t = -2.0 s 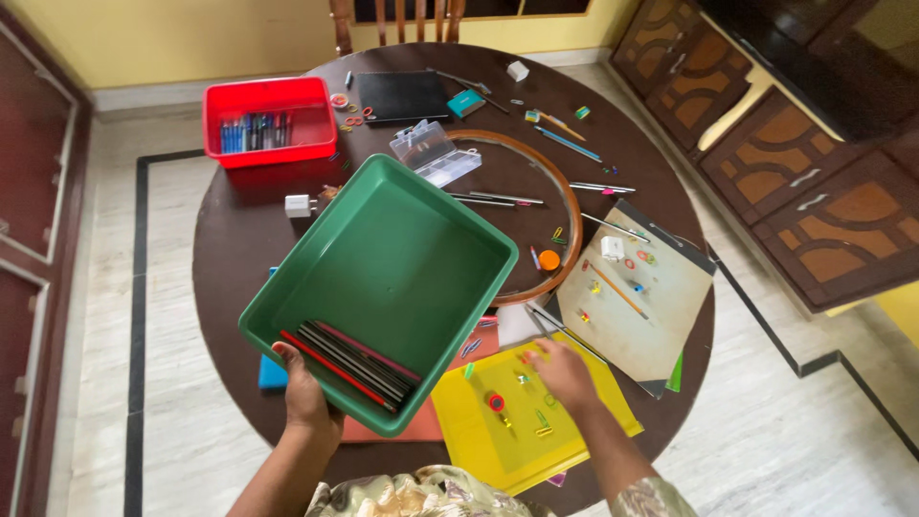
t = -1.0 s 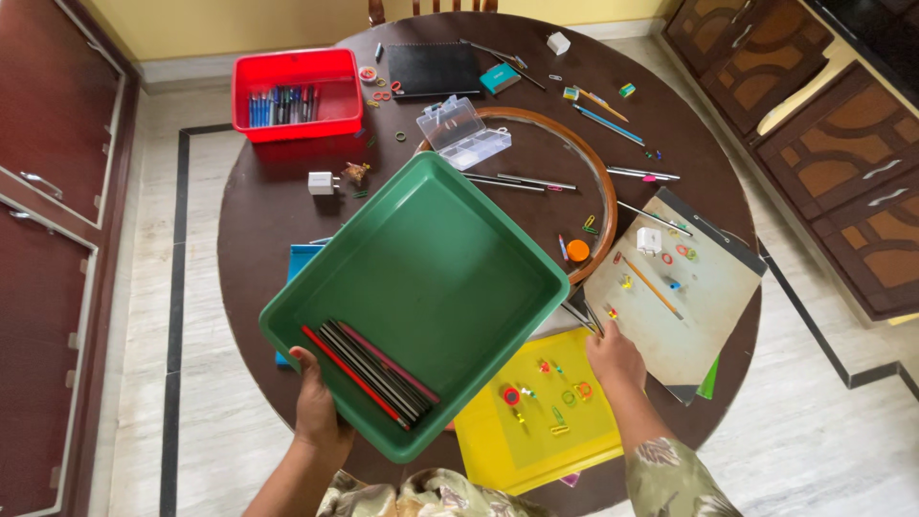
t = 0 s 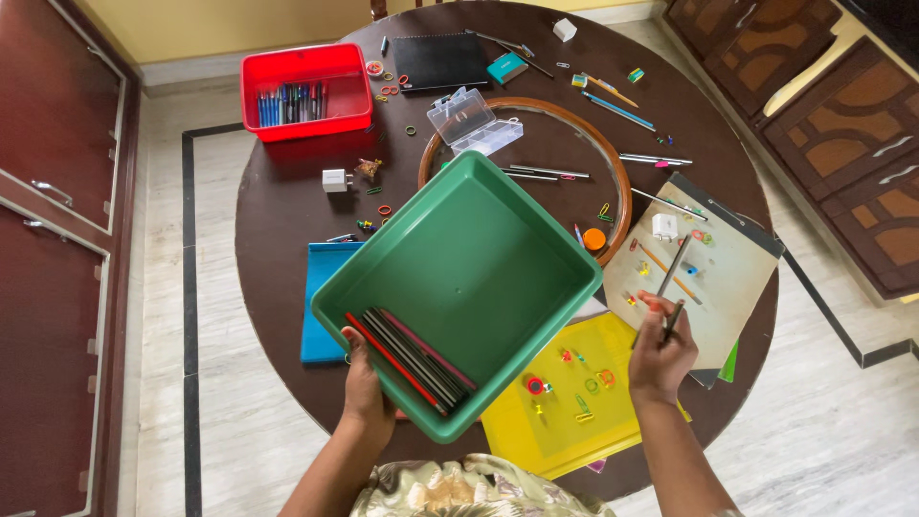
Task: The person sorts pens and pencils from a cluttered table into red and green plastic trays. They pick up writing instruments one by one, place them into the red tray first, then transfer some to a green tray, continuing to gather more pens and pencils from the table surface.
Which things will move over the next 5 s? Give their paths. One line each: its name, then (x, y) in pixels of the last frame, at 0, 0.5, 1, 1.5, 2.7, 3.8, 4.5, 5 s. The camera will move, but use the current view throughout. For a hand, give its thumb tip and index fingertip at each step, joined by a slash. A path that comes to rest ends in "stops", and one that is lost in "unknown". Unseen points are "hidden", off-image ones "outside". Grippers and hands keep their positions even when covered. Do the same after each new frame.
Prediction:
green plastic tray: (457, 293) (463, 304) (431, 293) (429, 292) (443, 289) (484, 313) (609, 330) (641, 362)
pair of dark striped pencils: (668, 294) (410, 328) (405, 293) (380, 293) hidden hidden hidden hidden
orange pencil: (669, 271) (669, 271) (669, 271) (669, 271) (669, 271) (658, 277) (635, 320) (635, 413)
left hand: (348, 334)/(399, 333) (347, 330)/(400, 337) (314, 322)/(371, 324) (305, 318)/(366, 321) (349, 334)/(390, 319) (426, 397)/(444, 363) (527, 403)/(550, 373) (559, 430)/(588, 405)
right hand: (648, 308)/(642, 297) (442, 344)/(449, 335) (416, 308)/(425, 310) (378, 307)/(402, 310) (613, 317)/(629, 290) (668, 305)/(671, 293) (674, 370)/(668, 345) (684, 437)/(678, 424)

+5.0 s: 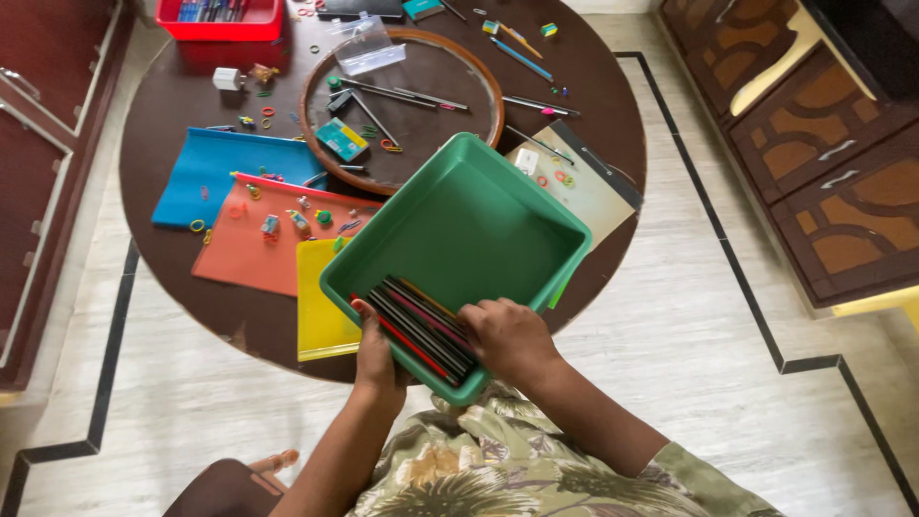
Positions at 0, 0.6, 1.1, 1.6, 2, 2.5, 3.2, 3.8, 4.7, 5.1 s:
green plastic tray: (455, 267) (436, 191) (461, 155) (461, 161) (467, 155) (451, 173) (461, 179) (481, 180) (518, 233) (495, 238)
orange pencil: (429, 303) (434, 234) (467, 191) (470, 195) (476, 189) (463, 206) (468, 212) (480, 216) hidden hidden
black and silver striped pencil: (540, 145) (540, 145) (540, 145) (540, 145) (564, 159) (571, 168) (588, 143) (608, 148) (469, 234) hidden
left hand: (355, 304)/(405, 302) (365, 242)/(393, 231) (412, 199)/(423, 194) (421, 200)/(428, 200) (426, 194)/(436, 194) (414, 216)/(423, 217) (419, 219)/(425, 221) (422, 220)/(442, 217) (410, 249)/(453, 256) (390, 261)/(428, 259)
right hand: (469, 332)/(468, 321) (604, 205)/(603, 197) (575, 154)/(571, 153) (579, 166)/(575, 161) (569, 163)/(565, 161) (534, 154)/(533, 144) (563, 115)/(561, 127) (615, 96)/(602, 104) (467, 248)/(467, 230) (444, 308)/(418, 272)

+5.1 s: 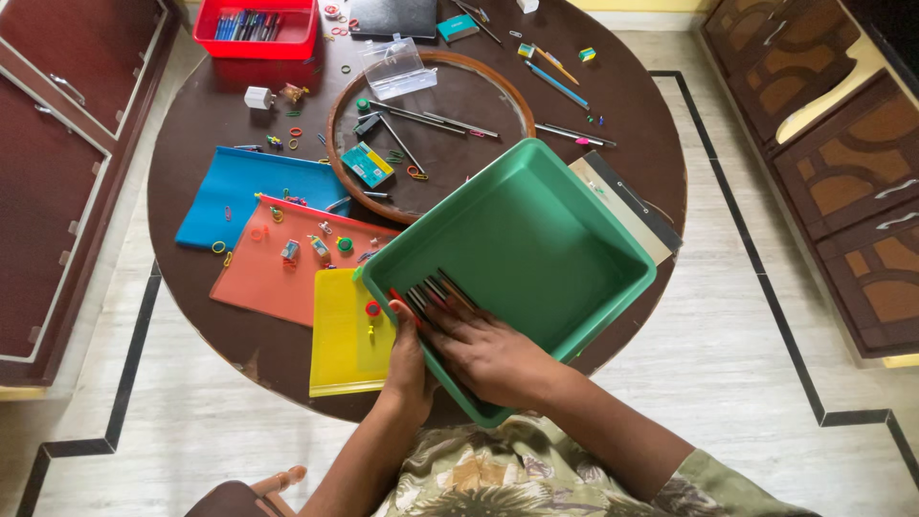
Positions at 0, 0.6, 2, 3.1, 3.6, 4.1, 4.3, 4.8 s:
green plastic tray: (508, 280) (517, 301) (551, 222) (502, 233) (501, 231) (498, 220) (493, 222) (496, 228)
pair of grey striped pencils: (576, 135) (576, 135) (576, 135) (576, 135) (557, 167) (553, 163) (550, 147) (538, 192)
left hand: (395, 304)/(438, 297) (420, 333)/(457, 319) (520, 279)/(515, 264) (559, 293)/(523, 304) (554, 284)/(519, 298) (545, 275)/(510, 294) (542, 276)/(508, 299) (548, 283)/(512, 311)
right hand: (448, 358)/(423, 318) (572, 361)/(555, 319) (751, 186)/(717, 156) (551, 149)/(535, 164) (546, 167)/(542, 173) (556, 149)/(540, 159) (552, 142)/(540, 150) (532, 172)/(527, 182)

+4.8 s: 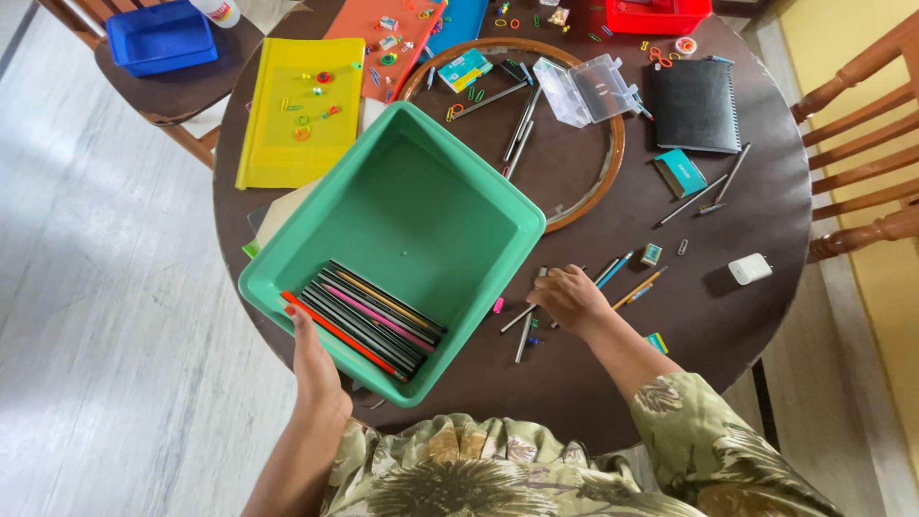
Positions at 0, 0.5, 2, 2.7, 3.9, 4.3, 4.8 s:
green plastic tray: (392, 253) (403, 258) (477, 278) (475, 277) (460, 273) (457, 277) (384, 257)
pair of grey striped pencils: (526, 317) (612, 284) (421, 336) (462, 272) (456, 262) (434, 278) (384, 289)
left hand: (294, 308)/(307, 294) (306, 315)/(328, 298) (362, 318)/(398, 307) (359, 323)/(395, 311) (344, 326)/(372, 314) (341, 327)/(385, 309) (275, 326)/(297, 313)
right hand: (547, 303)/(534, 301) (636, 288)/(635, 274) (454, 351)/(448, 335) (467, 295)/(468, 290) (474, 284)/(443, 263) (479, 309)/(442, 302) (583, 291)/(586, 262)

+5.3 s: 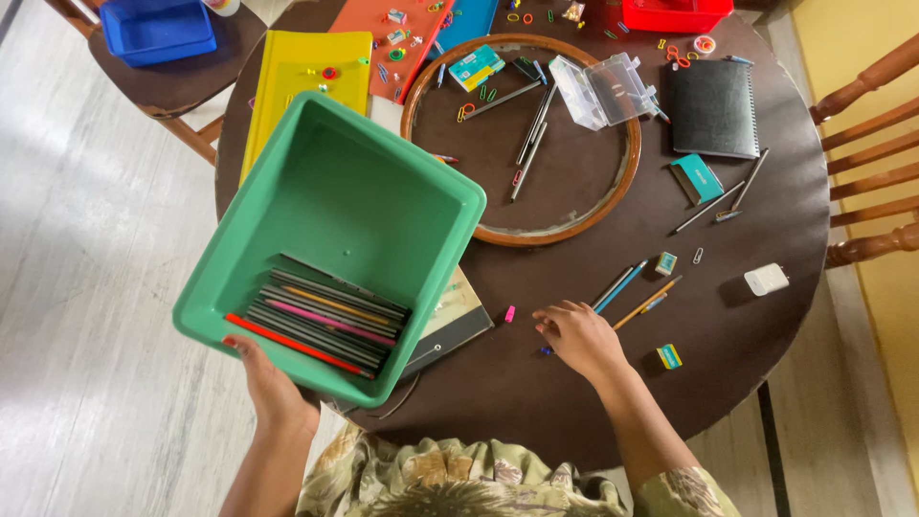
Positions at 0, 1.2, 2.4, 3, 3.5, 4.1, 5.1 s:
green plastic tray: (330, 247) (303, 310) (340, 314) (359, 330) (421, 321) (505, 306) (504, 278)
pair of grey striped pencils: (342, 283) (325, 328) (349, 330) (370, 347) (419, 344) hidden hidden
bunch of three black and silver pencils: (531, 142) (531, 142) (533, 200) (563, 241) (737, 259) (372, 440) (430, 339)
left hand: (226, 342)/(261, 312) (217, 405)/(245, 376) (253, 402)/(271, 383) (259, 414)/(288, 390) (310, 391)/(329, 373) (369, 344)/(401, 318) (384, 322)/(416, 304)
right hand: (541, 327)/(537, 316) (514, 263)/(512, 259) (541, 213)/(557, 187) (550, 228)/(561, 209) (666, 209)/(707, 205) (466, 287)/(484, 259) (491, 275)/(501, 269)

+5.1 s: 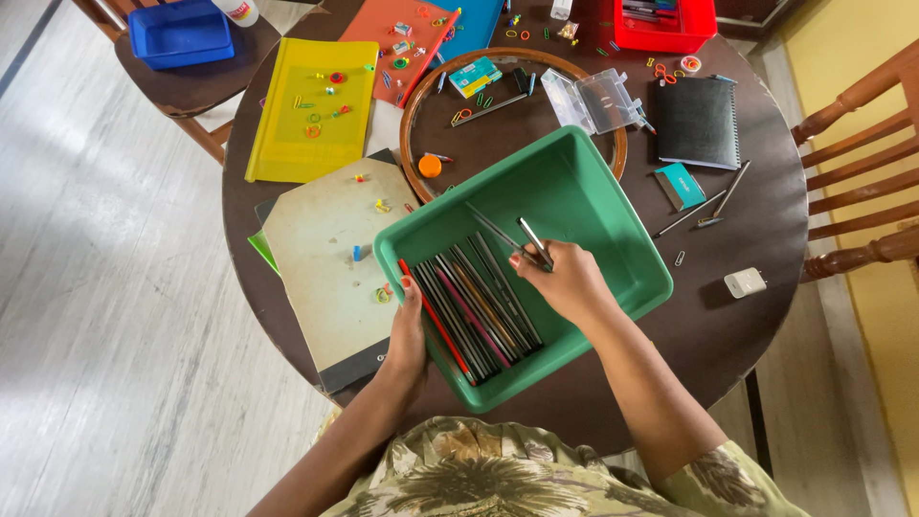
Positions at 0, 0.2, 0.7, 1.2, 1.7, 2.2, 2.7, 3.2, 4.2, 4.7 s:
green plastic tray: (523, 269) (531, 269) (519, 271) (507, 268) (492, 262) (503, 272) (516, 276) (514, 278) (510, 287) (498, 280)
bunch of three black and silver pencils: (520, 241) (507, 253) (530, 228) (552, 243) (534, 261) (546, 268) (527, 274) (514, 302) (499, 284) (485, 289)
left hand: (406, 282)/(435, 276) (411, 282)/(440, 275) (403, 281)/(425, 278) (395, 282)/(410, 282) (384, 282)/(408, 281) (391, 283)/(415, 281) (404, 285)/(417, 283) (399, 287)/(422, 282) (394, 290)/(424, 287) (384, 293)/(410, 288)
right hand: (513, 261)/(522, 259) (510, 275)/(522, 268) (534, 249)/(538, 242) (554, 267)/(566, 260) (550, 279)/(539, 275) (558, 294)/(571, 292) (529, 295)/(545, 299) (514, 315)/(525, 308) (533, 320)/(499, 299) (500, 330)/(495, 307)

